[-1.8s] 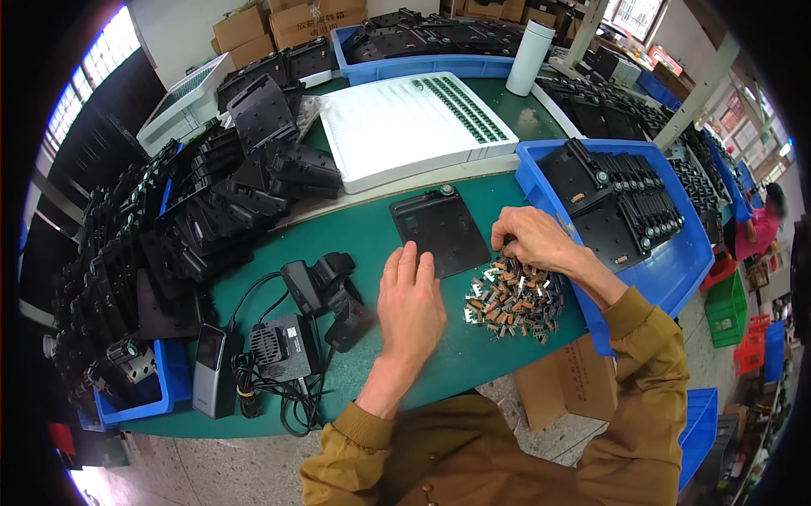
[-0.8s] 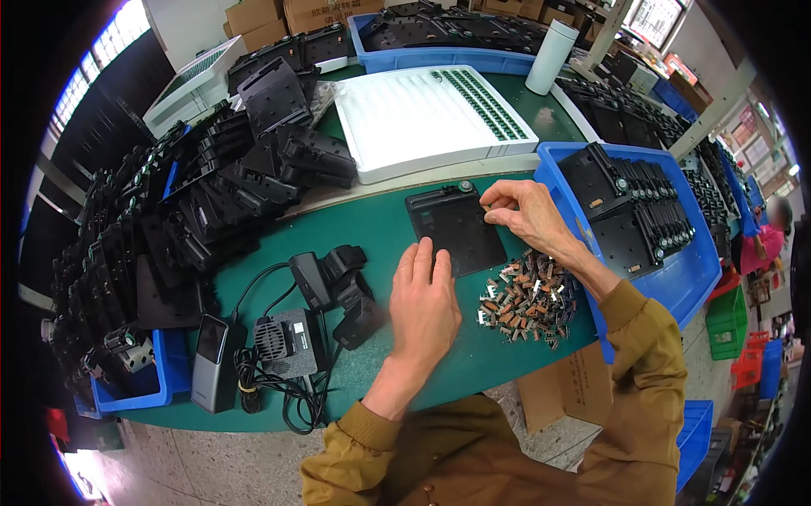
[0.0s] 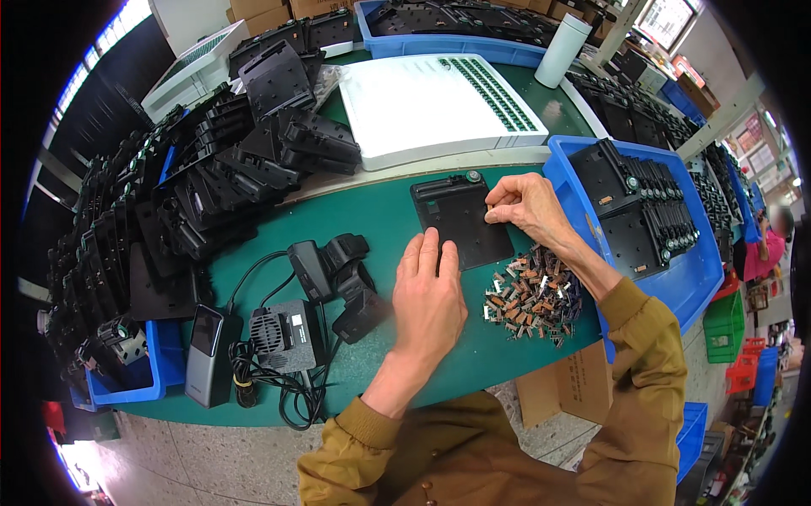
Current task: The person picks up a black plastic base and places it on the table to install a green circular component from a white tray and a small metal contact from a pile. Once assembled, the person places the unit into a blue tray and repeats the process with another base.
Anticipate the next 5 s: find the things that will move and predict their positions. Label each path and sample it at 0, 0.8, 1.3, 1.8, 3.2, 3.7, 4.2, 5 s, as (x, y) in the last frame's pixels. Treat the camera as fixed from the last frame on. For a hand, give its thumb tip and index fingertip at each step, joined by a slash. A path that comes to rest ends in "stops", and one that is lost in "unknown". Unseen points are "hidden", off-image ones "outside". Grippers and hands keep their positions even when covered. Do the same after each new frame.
black plastic base: (461, 220) (461, 220) (461, 220) (461, 220) (645, 259) (620, 246) (630, 236) (630, 236)
small copper metal contact: (489, 207) (489, 212) (490, 213) (492, 212) (658, 280) (621, 271) (633, 272) hidden
right hand: (493, 217)/(494, 206) (492, 215)/(493, 208) (499, 210)/(492, 203) (502, 212)/(497, 200) (676, 265)/(683, 249) (643, 266)/(654, 252) (624, 220)/(630, 201) (330, 150)/(326, 136)

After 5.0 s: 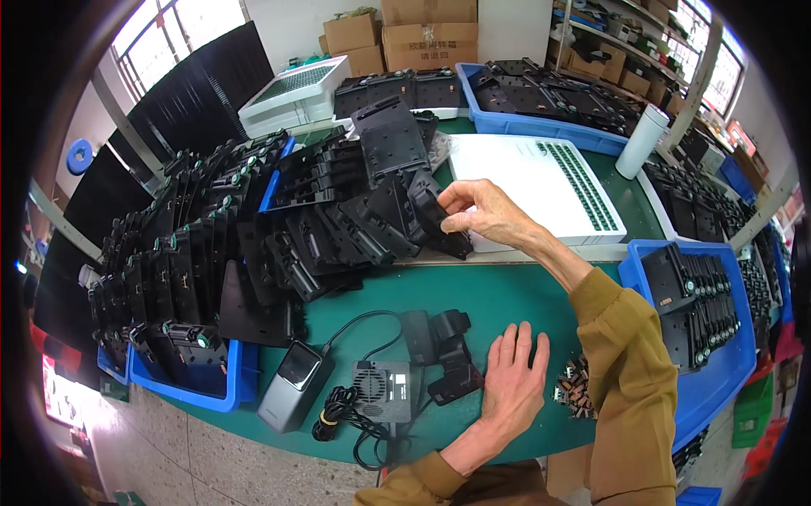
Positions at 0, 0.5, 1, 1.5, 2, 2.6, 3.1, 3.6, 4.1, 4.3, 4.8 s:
black plastic base: (437, 215) (554, 302) (542, 321) stops
green circular component: hidden hidden hidden hidden hidden (558, 162) (553, 279) stops
left hand: (533, 371)/(541, 335) (536, 358)/(515, 304) (514, 339)/(501, 288) (509, 357)/(512, 317) (510, 362)/(512, 321) (512, 354)/(513, 313) (509, 350)/(518, 311) (510, 350)/(517, 308) (511, 351)/(517, 310) (508, 350)/(516, 310) (508, 341)/(514, 305)
right hand: (444, 226)/(440, 209) (560, 270)/(549, 270) (560, 307)/(562, 284) (553, 164)/(549, 156) (544, 154)/(541, 150) (560, 166)/(563, 161) (558, 284)/(551, 274) (554, 289)/(553, 278) (557, 285)/(553, 277) (556, 287)/(552, 280) (577, 283)/(572, 276)

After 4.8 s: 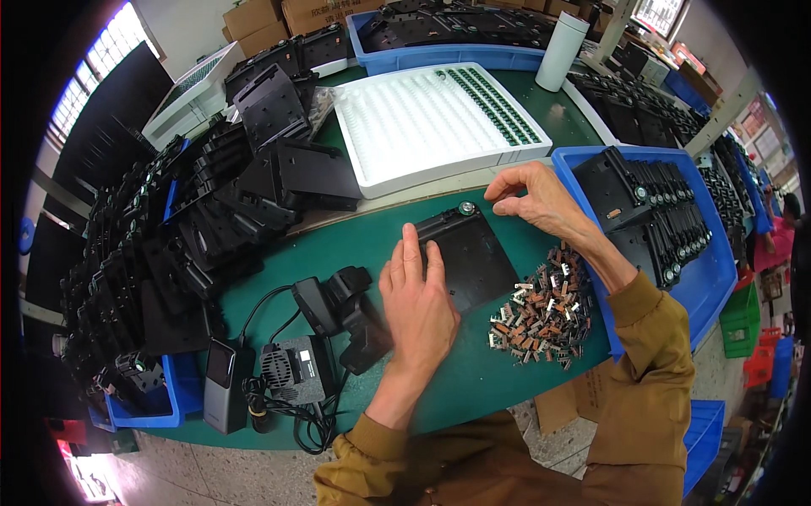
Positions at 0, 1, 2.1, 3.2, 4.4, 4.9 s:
small copper metal contact: hidden hidden (521, 279) (490, 234) (498, 235) (496, 239)
right hand: (500, 208)/(493, 201) (480, 209)/(478, 197) (528, 274)/(524, 272) (496, 234)/(500, 234) (502, 236)/(516, 244) (497, 236)/(513, 244)

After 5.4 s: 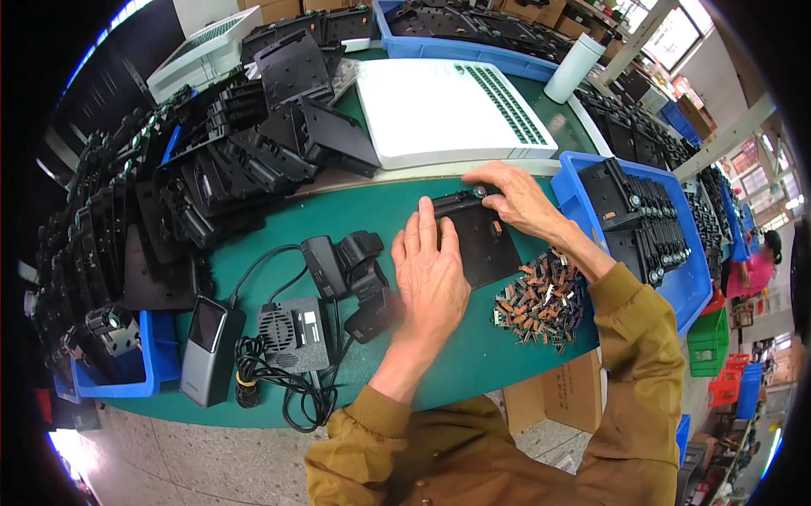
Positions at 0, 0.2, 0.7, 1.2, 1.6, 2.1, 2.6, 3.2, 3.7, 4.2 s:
black plastic base: (476, 238) (473, 242) (610, 226) (639, 272) (625, 265) (620, 263) (627, 256) (627, 256) (627, 256) hidden
black plastic base: (294, 70) (294, 70) (294, 70) (294, 70) (294, 70) (294, 70) (294, 70) (294, 70) (292, 75) (330, 24)
green circular component: (479, 191) (480, 196) (595, 235) (677, 276) (655, 276) (649, 277) (652, 277) (656, 277) (656, 277) hidden
small copper metal contact: (497, 228) (494, 232) (626, 238) (647, 293) (624, 287) (619, 288) hidden hidden hidden hidden
left hand: (439, 264)/(443, 223) (439, 263)/(445, 220) (453, 252)/(435, 202) (448, 256)/(433, 209) unknown
right hand: (487, 197)/(474, 176) (489, 211)/(472, 190) (636, 216)/(641, 191) (669, 285)/(677, 270) (647, 284)/(656, 270) (636, 286)/(652, 270) (601, 291)/(608, 267) (348, 103)/(351, 96) (317, 92)/(332, 84) (384, 38)/(392, 27)

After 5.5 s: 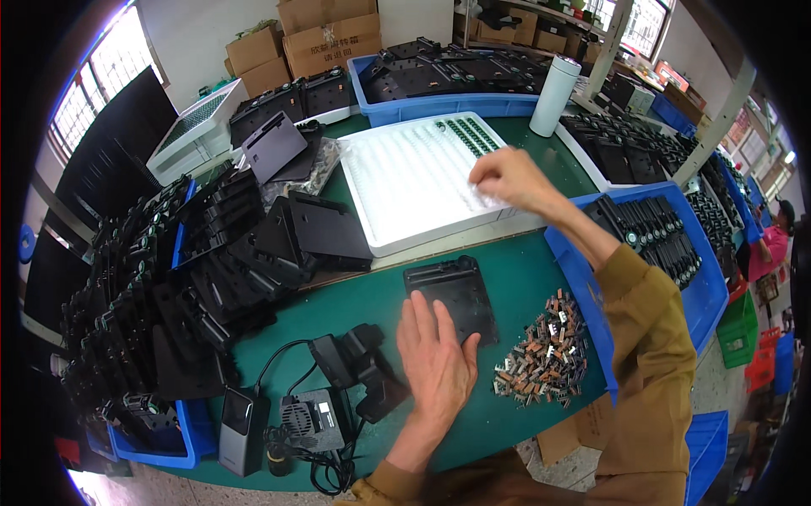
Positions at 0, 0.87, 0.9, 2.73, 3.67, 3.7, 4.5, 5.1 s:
green circular component: hidden (442, 126) (443, 127) (469, 259) stops
left hand: (471, 341)/(439, 305) (476, 359)/(446, 317) (476, 359)/(446, 317) (470, 335)/(440, 302) stops
right hand: (483, 192)/(472, 185) (450, 126)/(445, 124) (450, 127)/(445, 125) (475, 259)/(474, 251) (474, 260)/(471, 247) (474, 260)/(471, 247) (478, 256)/(473, 244) (508, 277)/(498, 271)

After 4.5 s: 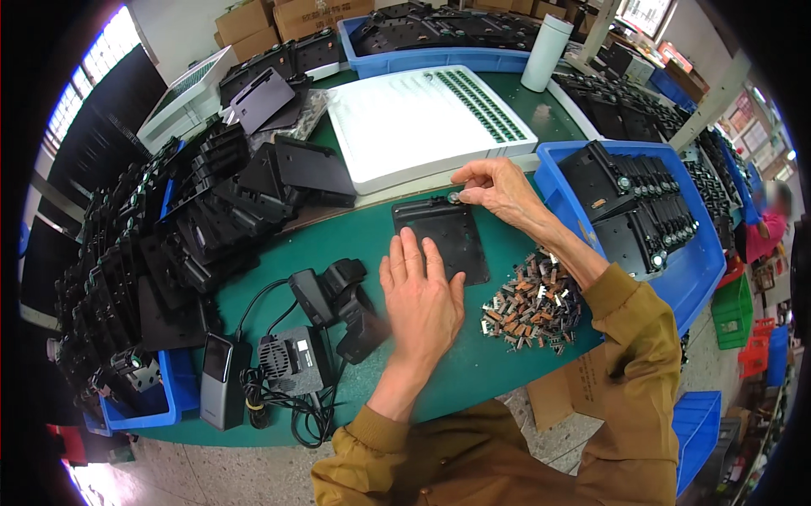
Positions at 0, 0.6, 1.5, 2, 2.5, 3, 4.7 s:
right hand: (466, 196)/(462, 184) (498, 217)/(487, 211) (522, 233)/(512, 230) (530, 219)/(517, 213) (503, 204)/(491, 194) (528, 272)/(519, 264) (492, 251)/(480, 243)

